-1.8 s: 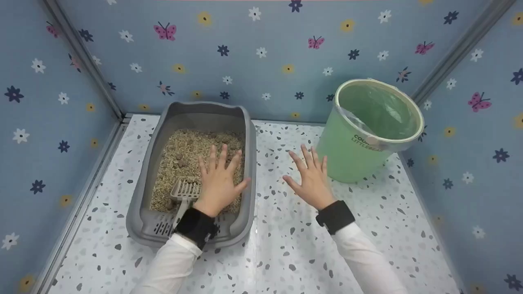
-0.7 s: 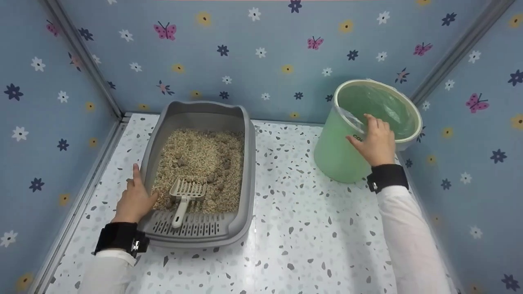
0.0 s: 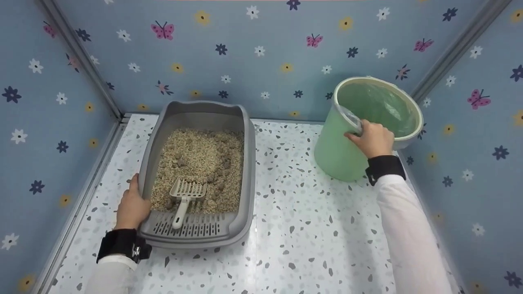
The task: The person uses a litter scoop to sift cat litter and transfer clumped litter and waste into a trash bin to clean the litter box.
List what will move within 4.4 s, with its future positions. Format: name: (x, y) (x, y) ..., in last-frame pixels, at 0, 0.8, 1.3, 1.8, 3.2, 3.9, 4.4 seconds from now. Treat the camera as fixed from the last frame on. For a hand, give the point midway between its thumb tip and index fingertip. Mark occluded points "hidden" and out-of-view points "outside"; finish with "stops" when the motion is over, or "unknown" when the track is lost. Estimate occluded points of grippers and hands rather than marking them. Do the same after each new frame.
green trash bin with plastic liner: (366, 128) (365, 128) (363, 131) (357, 136) (342, 153) (333, 161) (326, 166)
right hand: (348, 131) (348, 132) (346, 137) (340, 145) (324, 174) (313, 188) (309, 196)

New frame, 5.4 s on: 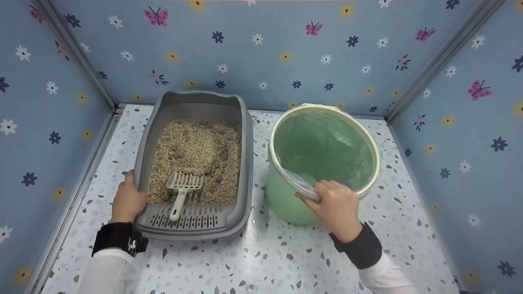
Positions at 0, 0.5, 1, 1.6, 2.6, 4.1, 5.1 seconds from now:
white slotted litter scoop: (183, 187) (183, 187) (184, 185) (183, 185) (178, 185) (166, 186) (204, 176)
left hand: (131, 176) (142, 180) (175, 197) (176, 195) (158, 191) (140, 181) (182, 181)
right hand: (302, 195) (335, 170) (367, 141) (353, 127) stops

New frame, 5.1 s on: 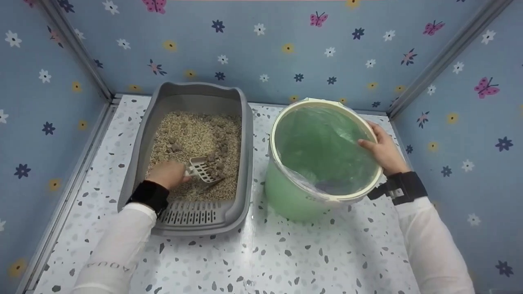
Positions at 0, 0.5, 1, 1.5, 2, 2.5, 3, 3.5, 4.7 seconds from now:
white slotted litter scoop: (203, 170) (210, 166) (214, 162) (215, 151) (207, 145) (201, 146) (197, 143) (192, 141) (186, 142)
left hand: (179, 175) (191, 173) (198, 171) (193, 165) (184, 163) (179, 166) (178, 168) (175, 167) (160, 169)

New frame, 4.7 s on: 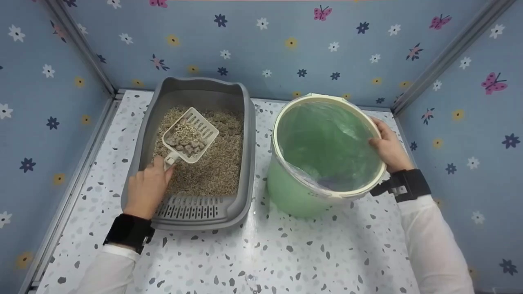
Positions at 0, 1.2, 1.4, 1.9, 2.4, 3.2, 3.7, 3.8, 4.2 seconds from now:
white slotted litter scoop: (189, 137) (192, 151) (193, 150) (190, 141) (229, 113) (302, 123) (314, 132) (306, 121) (238, 100)
left hand: (162, 164) (173, 174) (174, 174) (169, 164) (198, 138) (258, 126) (264, 130) (254, 127) (202, 127)

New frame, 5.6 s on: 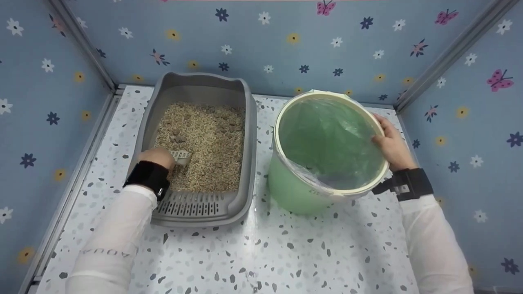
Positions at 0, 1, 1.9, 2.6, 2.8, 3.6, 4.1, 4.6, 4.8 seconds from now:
white slotted litter scoop: (178, 158) (182, 138) (177, 135) (186, 112) (187, 109) (188, 116) (190, 126) (193, 135) (196, 140)
left hand: (196, 103) (168, 146) (172, 148) (171, 133) (171, 134) (172, 144) (164, 149) (175, 159) (179, 164)

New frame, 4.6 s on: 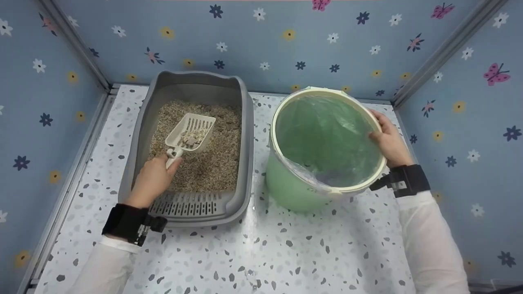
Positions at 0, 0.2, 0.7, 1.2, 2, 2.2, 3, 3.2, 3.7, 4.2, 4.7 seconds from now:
white slotted litter scoop: (189, 135) (192, 140) (193, 140) (188, 134) (187, 135) (183, 138) (219, 97) (242, 95) (296, 110) (316, 131) (305, 118)
left hand: (172, 159) (176, 164) (175, 164) (167, 159) (165, 159) (166, 161) (194, 121) (212, 116) (258, 124) (271, 125) (255, 119)

